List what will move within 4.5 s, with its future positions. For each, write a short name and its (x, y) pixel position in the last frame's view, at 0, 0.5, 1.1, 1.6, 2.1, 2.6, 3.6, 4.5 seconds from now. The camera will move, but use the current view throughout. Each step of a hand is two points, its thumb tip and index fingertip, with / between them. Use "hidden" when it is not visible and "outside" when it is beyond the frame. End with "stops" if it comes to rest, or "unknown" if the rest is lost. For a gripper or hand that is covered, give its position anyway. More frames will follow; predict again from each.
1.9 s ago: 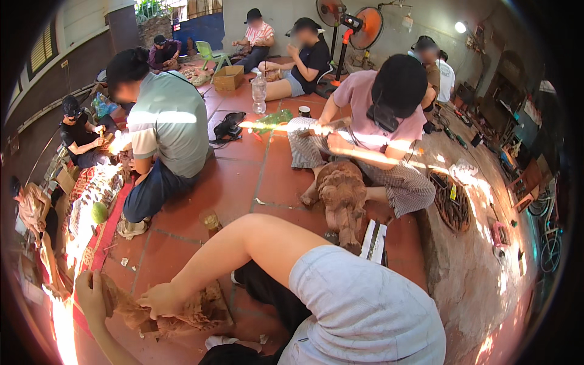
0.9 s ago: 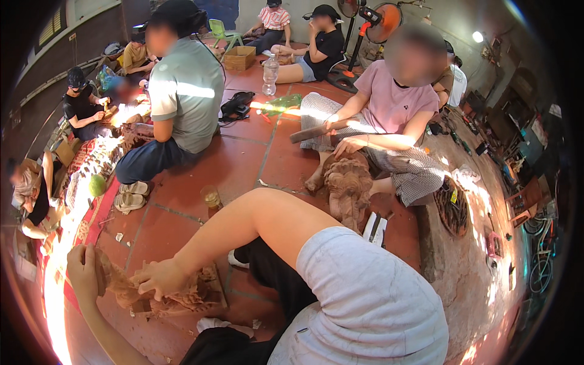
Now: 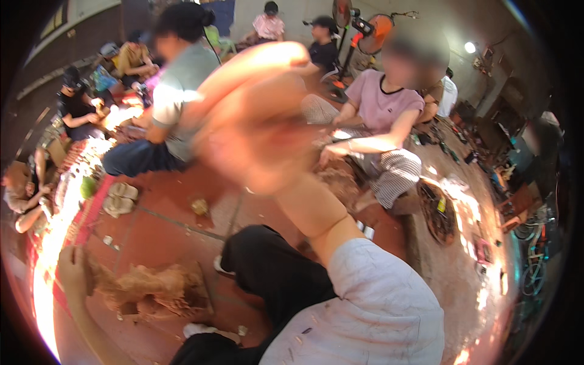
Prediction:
carved wooden statue: (139, 287) (133, 283) (135, 286) (132, 286) (130, 288) (128, 297) (137, 287) (125, 291)
right hand: (175, 161)/(186, 156) (181, 299)/(175, 297) (162, 298)/(160, 293) (155, 293)/(140, 289) (158, 296)/(154, 292) (159, 286)/(156, 283) (163, 297)/(154, 292) (161, 298)/(155, 295)

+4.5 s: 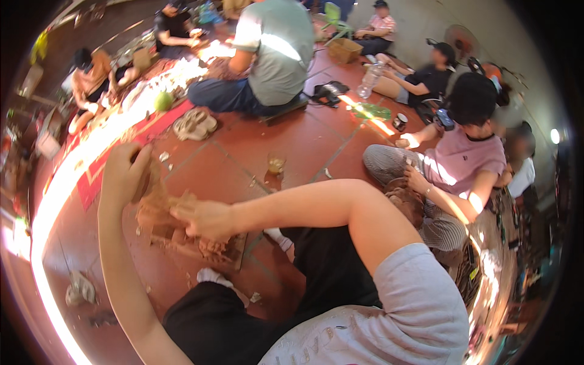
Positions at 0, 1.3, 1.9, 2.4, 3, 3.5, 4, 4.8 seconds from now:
left hand: (148, 149)/(140, 162) (138, 151)/(132, 159) (141, 150)/(136, 157) (146, 148)/(141, 159) (143, 145)/(141, 153) (150, 143)/(146, 150) (154, 136)/(151, 143) (153, 146)/(148, 155)
right hand: (200, 239)/(195, 233) (193, 242)/(190, 238) (193, 240)/(188, 233) (196, 235)/(191, 231) (198, 237)/(193, 232) (206, 231)/(197, 229) (204, 229)/(204, 225) (209, 230)/(209, 226)

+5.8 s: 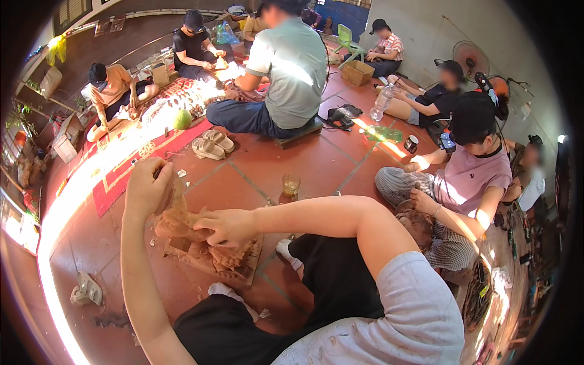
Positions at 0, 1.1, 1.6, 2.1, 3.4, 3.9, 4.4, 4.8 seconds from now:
left hand: (170, 166)/(166, 172) (156, 165)/(151, 171) (170, 161)/(163, 170) (172, 162)/(166, 170) (158, 162)/(153, 171) (158, 160)/(153, 170) (167, 162)/(162, 168) (169, 159)/(165, 166)
right hand: (222, 246)/(219, 242) (208, 249)/(200, 246) (217, 245)/(218, 240) (221, 244)/(214, 241) (200, 243)/(185, 229) (204, 250)/(199, 243) (216, 251)/(211, 246) (215, 243)/(210, 239)

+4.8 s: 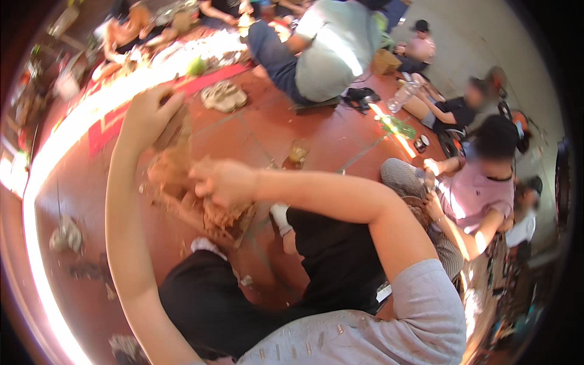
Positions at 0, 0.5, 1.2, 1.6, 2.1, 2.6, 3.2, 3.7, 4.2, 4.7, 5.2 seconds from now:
flat metal scraping blade: hidden (257, 159) (237, 195) (233, 190) hidden hidden hidden hidden hidden hidden hidden
left hand: (182, 93)/(175, 101) (186, 91)/(179, 97) (185, 90)/(179, 96) (184, 89)/(174, 100) (183, 89)/(176, 98) (183, 89)/(176, 100) (186, 88)/(178, 100) (183, 93)/(176, 101) (184, 97)/(178, 103) (182, 98)/(176, 104) (172, 98)/(165, 106)
right hand: (213, 197)/(208, 192) (242, 168)/(246, 167) (224, 193)/(222, 189) (224, 193)/(220, 189) (226, 195)/(220, 194) (222, 196)/(214, 191) (223, 197)/(214, 193) (220, 201)/(214, 196) (221, 204)/(215, 198) (216, 204)/(213, 197) (210, 209)/(206, 202)

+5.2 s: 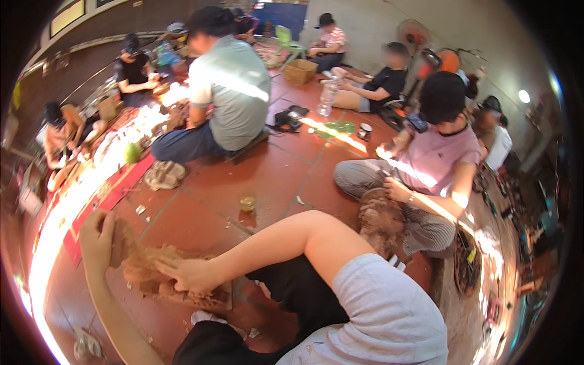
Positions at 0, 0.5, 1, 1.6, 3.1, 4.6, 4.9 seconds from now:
carved wooden statue: (153, 271) (156, 270) (157, 269) (152, 277) (162, 262) (169, 248) (164, 248)
flat metal scraping blade: hidden hidden (158, 263) (158, 169) (117, 185) (164, 141) (177, 179)
left hand: (109, 214)/(108, 220) (107, 211)/(107, 219) (106, 210)/(107, 218) (94, 255)/(80, 237) (143, 261)/(140, 252) (141, 237)/(138, 231) (133, 233)/(132, 227)
right hand: (185, 289)/(179, 285) (172, 286)/(169, 281) (171, 275)/(171, 269) (140, 176)/(136, 180) (104, 200)/(107, 205) (133, 164)/(132, 165) (128, 157)/(126, 160)

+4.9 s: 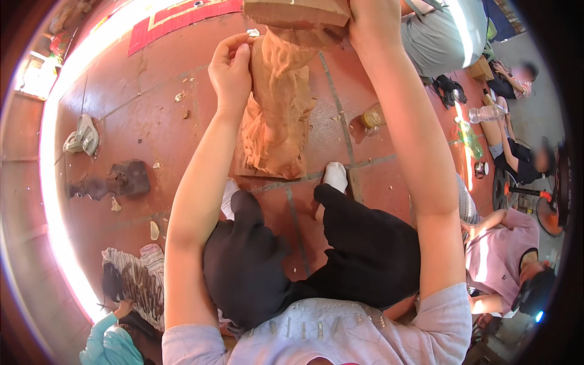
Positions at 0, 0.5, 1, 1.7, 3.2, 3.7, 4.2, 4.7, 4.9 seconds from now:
flat metal scraping blade: (402, 44) (343, 140) hidden hidden (294, 144) (313, 119) hidden hidden hidden
right hand: outside (324, 131)/(326, 127) (286, 137)/(288, 131) (279, 132)/(280, 124) (280, 134)/(283, 127) (285, 128)/(289, 120) (277, 136)/(280, 130) (284, 136)/(289, 129) (283, 138)/(288, 132)

